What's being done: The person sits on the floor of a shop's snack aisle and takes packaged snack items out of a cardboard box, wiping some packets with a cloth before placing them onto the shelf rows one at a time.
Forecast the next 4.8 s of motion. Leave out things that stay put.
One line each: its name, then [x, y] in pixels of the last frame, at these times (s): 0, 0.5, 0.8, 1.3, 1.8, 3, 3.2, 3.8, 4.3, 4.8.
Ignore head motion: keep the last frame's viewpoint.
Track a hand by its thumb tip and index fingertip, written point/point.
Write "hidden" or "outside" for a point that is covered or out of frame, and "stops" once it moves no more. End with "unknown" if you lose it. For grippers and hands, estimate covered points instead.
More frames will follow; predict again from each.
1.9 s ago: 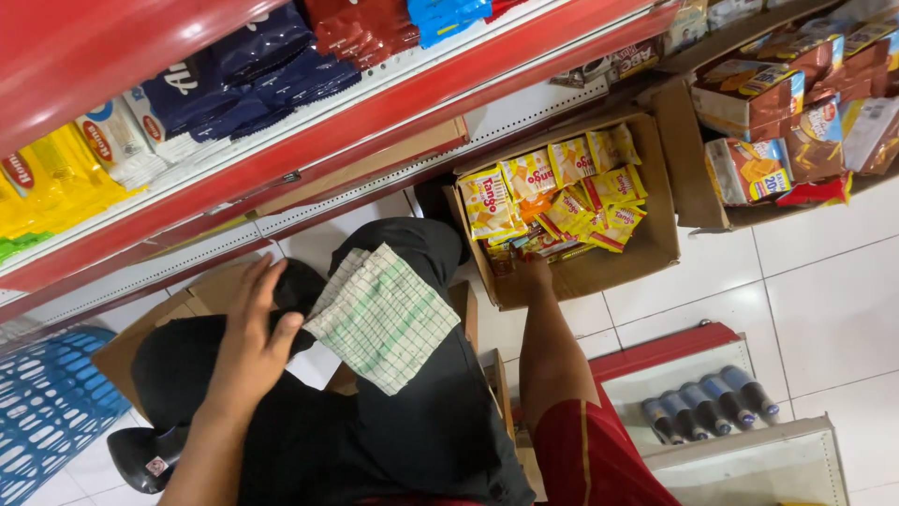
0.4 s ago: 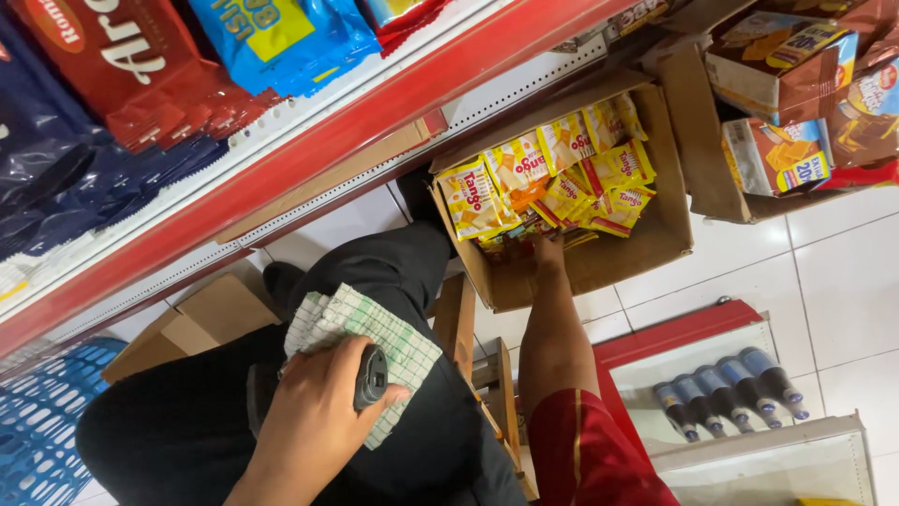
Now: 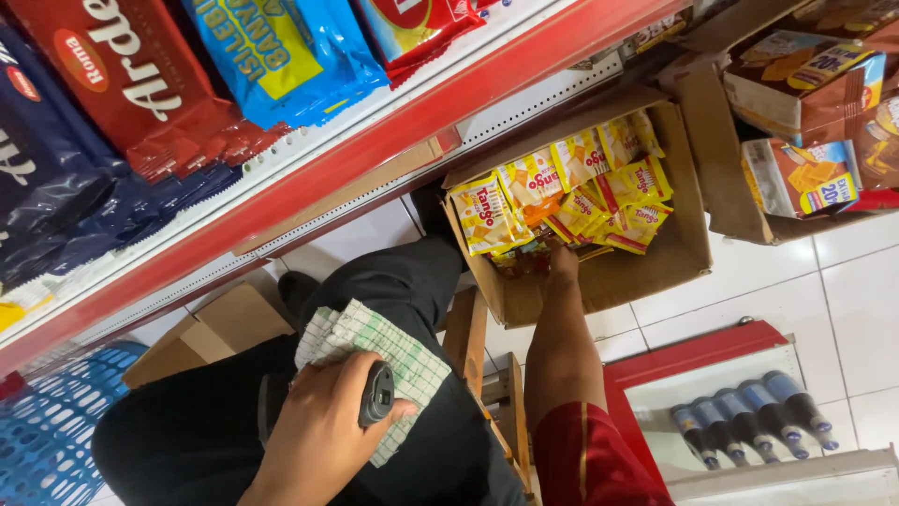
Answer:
black handheld barcode scanner: [329, 401] [300, 408] [254, 459] outside outside hidden hidden hidden hidden hidden
green and white checked cloth: [377, 368] [377, 368] [377, 368] [377, 368] [377, 368] [377, 368] [377, 368] [377, 368] [230, 397] outside
red Roma biscuit packet: hidden hidden [522, 292] [545, 356] [411, 368] [253, 420] [230, 440] [235, 428] [254, 468] [243, 419]
left hand: [411, 409]/[377, 357] [395, 412]/[357, 366] [374, 441]/[337, 385] outside/[319, 492] outside outside unknown
right hand: [546, 235]/[547, 232] [542, 250]/[538, 252] [531, 287]/[524, 283] [553, 368]/[549, 356] [423, 432]/[430, 380] [285, 477]/[278, 409] [256, 496]/[253, 423] [241, 475]/[210, 449] [193, 462]/[163, 408] outside

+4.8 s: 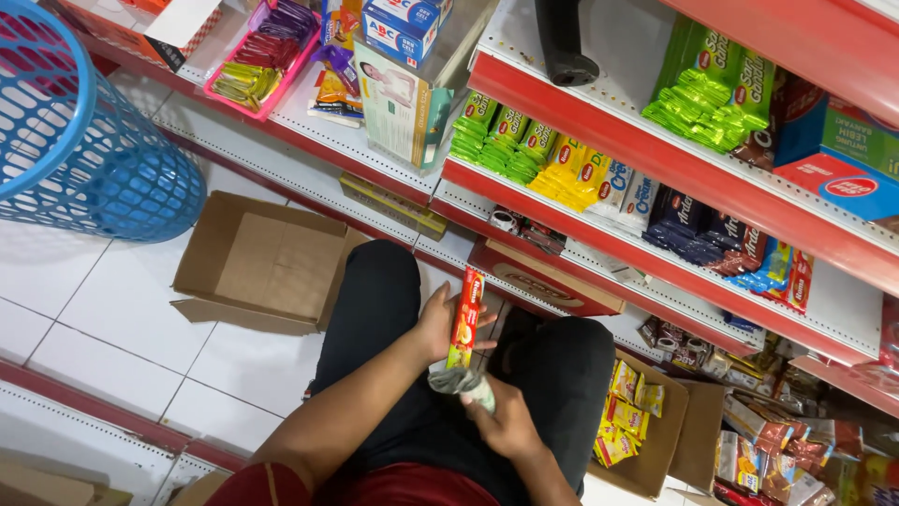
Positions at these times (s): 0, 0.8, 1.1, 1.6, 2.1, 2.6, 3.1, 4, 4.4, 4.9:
black handheld barcode scanner: [560, 35] [560, 35] [560, 35] [560, 35] [560, 18] [486, 344] [478, 339] [557, 42] stops
green and white checked cloth: [462, 385] [470, 363] [585, 360] [598, 367] stops
red Roma biscuit packet: [466, 320] [473, 298] [462, 280] [456, 284] [456, 282] [458, 280] [456, 282] [476, 275] [480, 301] [647, 371]
left hand: [440, 278]/[479, 289] [466, 292]/[478, 282] [460, 278]/[466, 275] [460, 285]/[460, 268] [460, 294]/[457, 264] [460, 293]/[458, 259] [457, 293]/[459, 258] [472, 288]/[475, 281] [474, 307]/[477, 308] [619, 363]/[624, 363]
right hand: [463, 402]/[462, 371] [491, 388]/[472, 353] [589, 380]/[596, 349] [518, 307]/[544, 274] [547, 65]/[605, 0] [508, 367]/[508, 316] [502, 373]/[489, 322] [520, 127]/[547, 73] [486, 352]/[503, 324] [633, 427]/[637, 410]

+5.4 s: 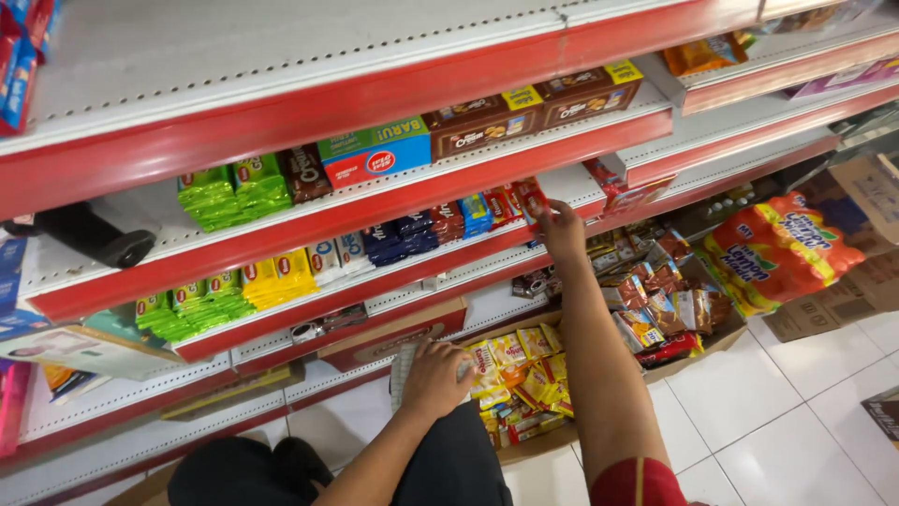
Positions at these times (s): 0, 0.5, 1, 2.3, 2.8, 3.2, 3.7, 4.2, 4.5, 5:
red Roma biscuit packet: [532, 201] [518, 204] [515, 208] [511, 210] [529, 201] stops
left hand: [476, 369]/[467, 357] [464, 374]/[456, 367] [468, 376]/[457, 371] [461, 376]/[453, 370] [483, 361]/[468, 344] [541, 344]/[535, 331] [527, 348]/[515, 339] stops
right hand: [536, 206]/[541, 203] [522, 205]/[531, 200] [514, 206]/[525, 201] [517, 210]/[525, 201] [553, 378]/[551, 379] [502, 413]/[502, 412] [512, 395]/[518, 396] [540, 376]/[537, 379] [544, 359]/[541, 363] [521, 365]/[522, 360]

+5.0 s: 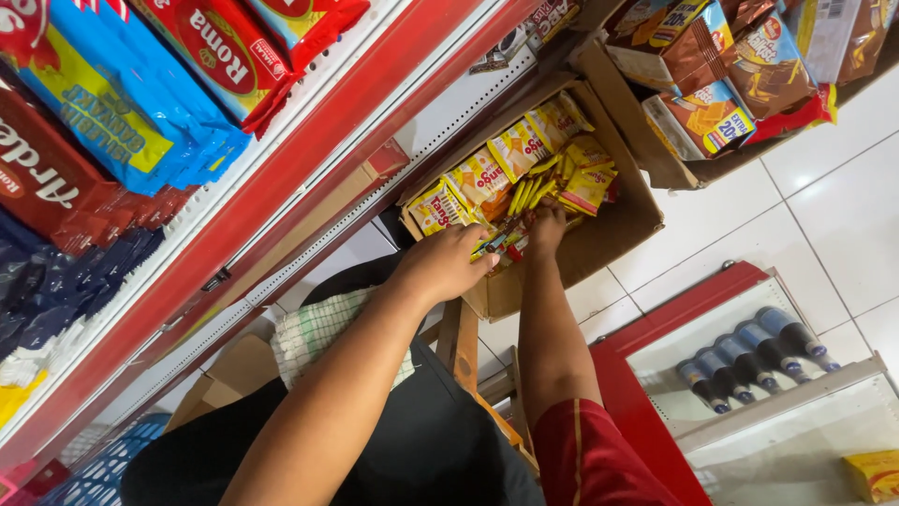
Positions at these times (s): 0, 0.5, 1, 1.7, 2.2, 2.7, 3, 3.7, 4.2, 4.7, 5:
green and white checked cloth: [326, 337] [326, 337] [326, 337] [326, 337] [326, 337] [326, 337] [326, 337] [358, 346] [288, 361] outside [230, 459]
red Roma biscuit packet: hidden hidden hidden hidden [592, 200] [577, 273] [529, 449] outside outside [161, 503] [239, 464]
left hand: [493, 257]/[482, 232] [492, 258]/[479, 227] [490, 254]/[475, 229] [489, 254]/[473, 230] [488, 253]/[476, 228] [489, 285]/[486, 265] [487, 489]/[480, 434] outside/[193, 460] outside/[218, 451] outside/[157, 465] [216, 474]/[205, 419]
right hand: [540, 206]/[543, 198] [555, 184]/[569, 177] [573, 186]/[569, 175] [578, 171]/[571, 173] [602, 192]/[586, 187] [581, 290]/[582, 276] [519, 484]/[511, 444] [268, 480]/[259, 420] [238, 456]/[187, 429] outside outside/[182, 498]

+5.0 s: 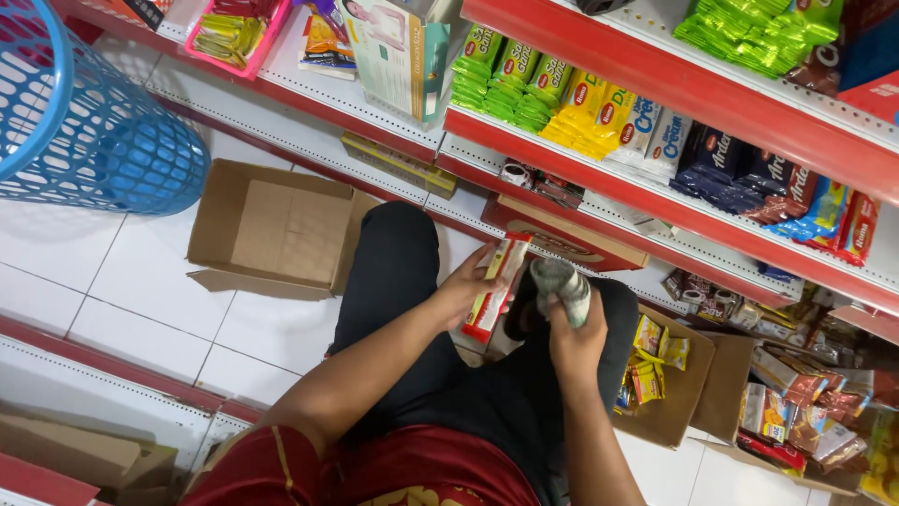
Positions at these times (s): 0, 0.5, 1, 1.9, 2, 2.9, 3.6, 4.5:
black handheld barcode scanner: [601, 6] [601, 6] [601, 6] outside outside [507, 167] outside outside
green and white checked cloth: [562, 287] [484, 298] [631, 307] [605, 318] stops
red Roma biscuit packet: [496, 288] [487, 273] [482, 261] [459, 237] [456, 238] [462, 242] [454, 240] [526, 276]
left hand: [502, 281]/[492, 245] [465, 251]/[489, 249] [486, 265]/[491, 245] [461, 235]/[462, 214] [454, 234]/[458, 213] [461, 231]/[460, 211] [461, 234]/[464, 209] [529, 262]/[534, 253]
right hand: [552, 296]/[566, 280] [495, 330]/[488, 290] [598, 319]/[637, 289] outside [555, 15]/outside [518, 209]/[535, 151] outside [526, 332]/[528, 316]

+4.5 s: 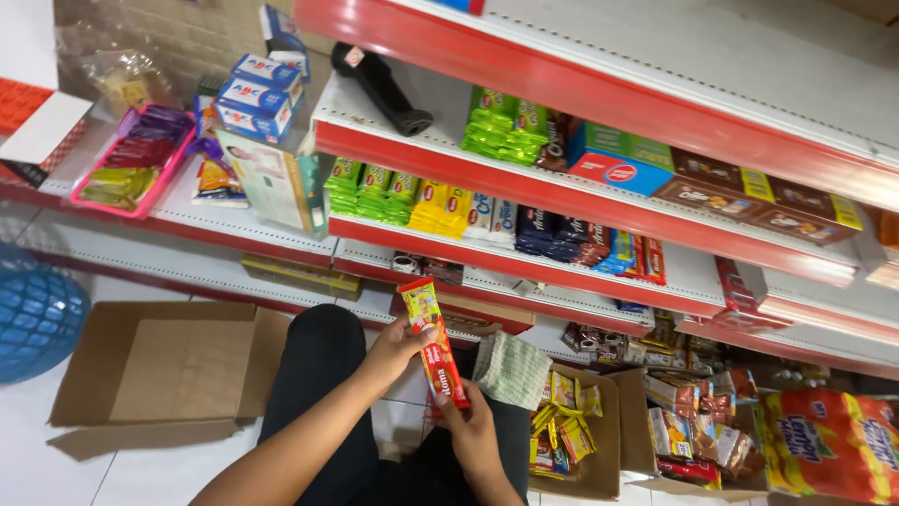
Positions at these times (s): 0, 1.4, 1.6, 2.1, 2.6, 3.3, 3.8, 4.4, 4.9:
red Roma biscuit packet: [434, 344] [633, 263] [633, 263] [639, 260] [658, 268] stops
left hand: [432, 330]/[437, 323] [537, 386]/[527, 366] [541, 388]/[528, 367] [540, 387]/[532, 368] [538, 385]/[531, 368] [586, 402]/[589, 376] [560, 413]/[554, 401] [562, 408]/[555, 392] [563, 408]/[556, 391]
right hand: [443, 395]/[444, 381] [638, 267]/[648, 261] [630, 264]/[637, 260] [633, 267]/[634, 258] [661, 303]/[660, 306] [527, 451]/[526, 451] [515, 439]/[521, 441] [524, 416]/[527, 416] [519, 419]/[540, 419]

